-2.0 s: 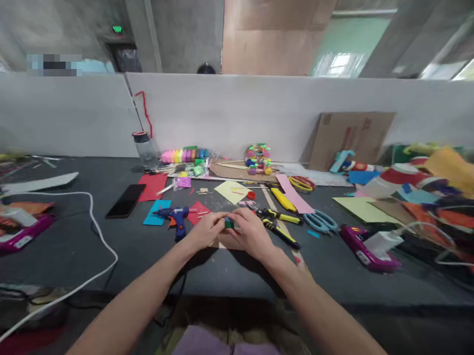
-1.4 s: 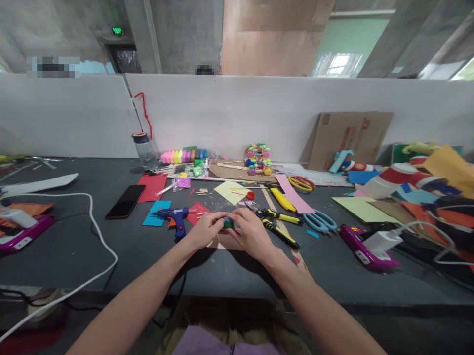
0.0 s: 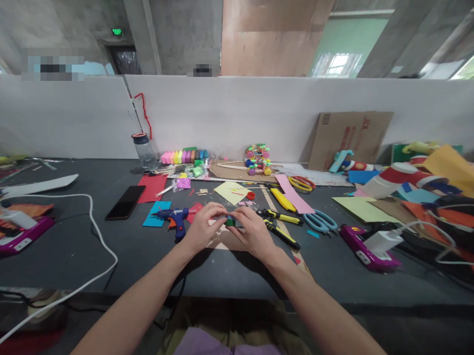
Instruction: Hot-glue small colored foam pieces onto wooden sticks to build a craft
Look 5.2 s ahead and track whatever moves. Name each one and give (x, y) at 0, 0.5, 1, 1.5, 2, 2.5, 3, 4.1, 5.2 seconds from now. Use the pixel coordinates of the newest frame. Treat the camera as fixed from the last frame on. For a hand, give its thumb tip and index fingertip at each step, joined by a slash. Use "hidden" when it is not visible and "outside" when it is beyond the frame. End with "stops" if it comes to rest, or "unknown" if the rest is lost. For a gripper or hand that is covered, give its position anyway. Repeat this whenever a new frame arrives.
left hand: (227, 218)/(230, 215) (224, 216)/(227, 219) (220, 210)/(222, 218) (228, 222)/(233, 207) stops
right hand: (230, 225)/(227, 217) (230, 225)/(227, 217) (233, 220)/(232, 212) (234, 220)/(231, 210) (234, 222)/(227, 206) (235, 221)/(227, 208) (233, 224)/(225, 211) stops

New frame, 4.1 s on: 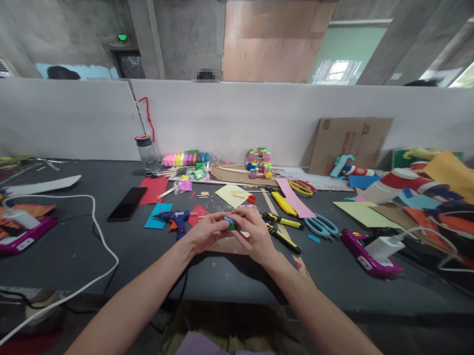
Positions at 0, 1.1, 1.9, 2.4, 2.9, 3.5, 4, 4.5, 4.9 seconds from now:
left hand: (230, 223)/(235, 216) (230, 221)/(235, 216) (230, 221)/(236, 217) (226, 213)/(234, 212) (228, 215)/(235, 212) (234, 225)/(233, 211) (235, 222)/(237, 215) (230, 217)/(237, 215) (231, 218)/(238, 217)
right hand: (232, 228)/(226, 216) (232, 229)/(225, 217) (230, 228)/(225, 218) (245, 214)/(242, 215) (233, 226)/(229, 214) (235, 225)/(231, 213) (234, 226)/(228, 216) stops

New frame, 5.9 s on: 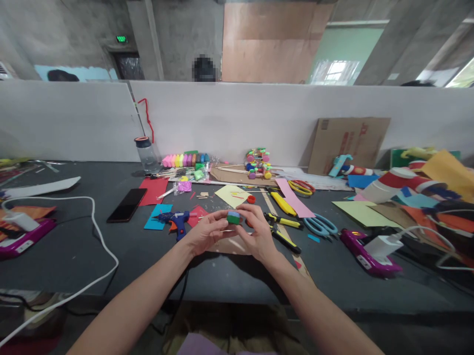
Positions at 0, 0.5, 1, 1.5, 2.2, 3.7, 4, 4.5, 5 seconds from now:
green round cap: (233, 220) (231, 221) (232, 221) (227, 222) (228, 223) (190, 191) (191, 193) (190, 195) (196, 195)
light blue round cap: (233, 214) (231, 216) (232, 216) (230, 219) (231, 221) (187, 187) (189, 189) (188, 190) (195, 191)
blue hot glue gun: (178, 220) (178, 220) (178, 220) (178, 220) (178, 220) hidden (163, 216) (214, 186) (237, 193)
left hand: (229, 221)/(235, 213) (233, 227)/(230, 213) (233, 225)/(233, 210) (234, 226)/(234, 212) (234, 227)/(235, 216) (194, 197)/(186, 183) (195, 200)/(188, 185) (194, 200)/(186, 186) (200, 199)/(195, 187)
right hand: (237, 223)/(232, 214) (236, 225)/(232, 214) (235, 224)/(233, 215) (232, 227)/(229, 214) (230, 228)/(226, 214) (184, 227)/(193, 221) (183, 228)/(182, 230) (220, 194)/(223, 195) (233, 202)/(232, 201)

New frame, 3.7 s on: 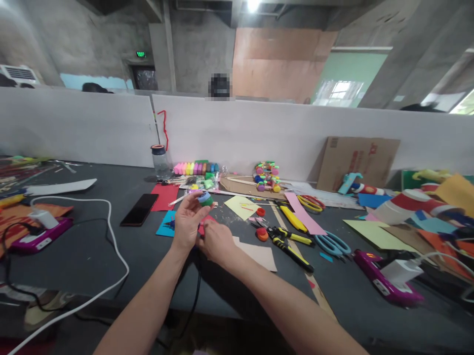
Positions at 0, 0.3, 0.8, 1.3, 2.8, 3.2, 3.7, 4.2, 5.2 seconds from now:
blue hot glue gun: hidden (176, 224) (230, 198) (254, 206) (239, 213) (239, 213) (239, 213) (240, 212) (242, 210)
right hand: (196, 236)/(204, 231) (194, 237)/(192, 239) (234, 205)/(236, 207) (247, 214)/(245, 214) (237, 222)/(234, 229) (237, 222)/(234, 229) (237, 222)/(235, 230) (239, 221)/(237, 230) (241, 219)/(241, 231)

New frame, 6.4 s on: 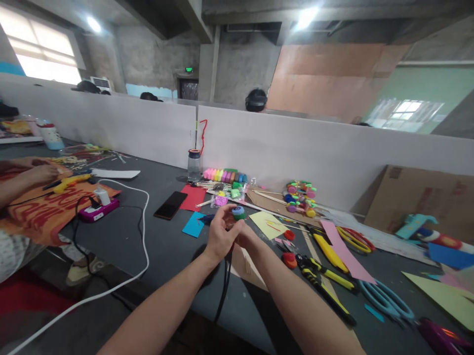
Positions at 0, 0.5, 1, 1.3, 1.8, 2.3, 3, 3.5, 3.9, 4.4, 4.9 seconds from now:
green round cap: (238, 215) (256, 234) (265, 254) (262, 247) (261, 245) stops
light blue round cap: (238, 210) (258, 229) (269, 252) (267, 247) (267, 246) stops
blue hot glue gun: (228, 231) (218, 226) stops
left hand: (243, 220)/(237, 207) (256, 236)/(259, 224) (264, 254)/(264, 245) (263, 252)/(261, 243) (262, 249)/(262, 241) (263, 248)/(261, 241) (262, 250)/(261, 241) (263, 251)/(262, 241) (262, 249)/(262, 240) (262, 250)/(262, 241) (263, 246)/(261, 238)

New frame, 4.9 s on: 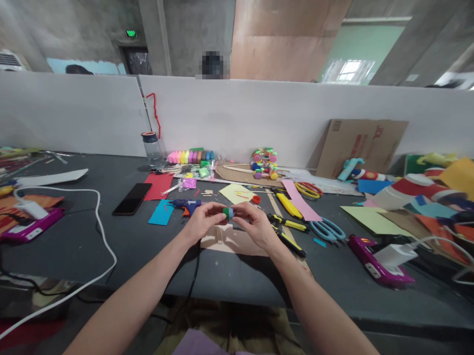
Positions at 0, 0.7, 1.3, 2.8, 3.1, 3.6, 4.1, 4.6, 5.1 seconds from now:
left hand: (227, 215)/(227, 208) (225, 211)/(226, 208) (227, 213)/(226, 212) (227, 210)/(225, 220) (229, 218)/(227, 209) (228, 214)/(227, 212) stops

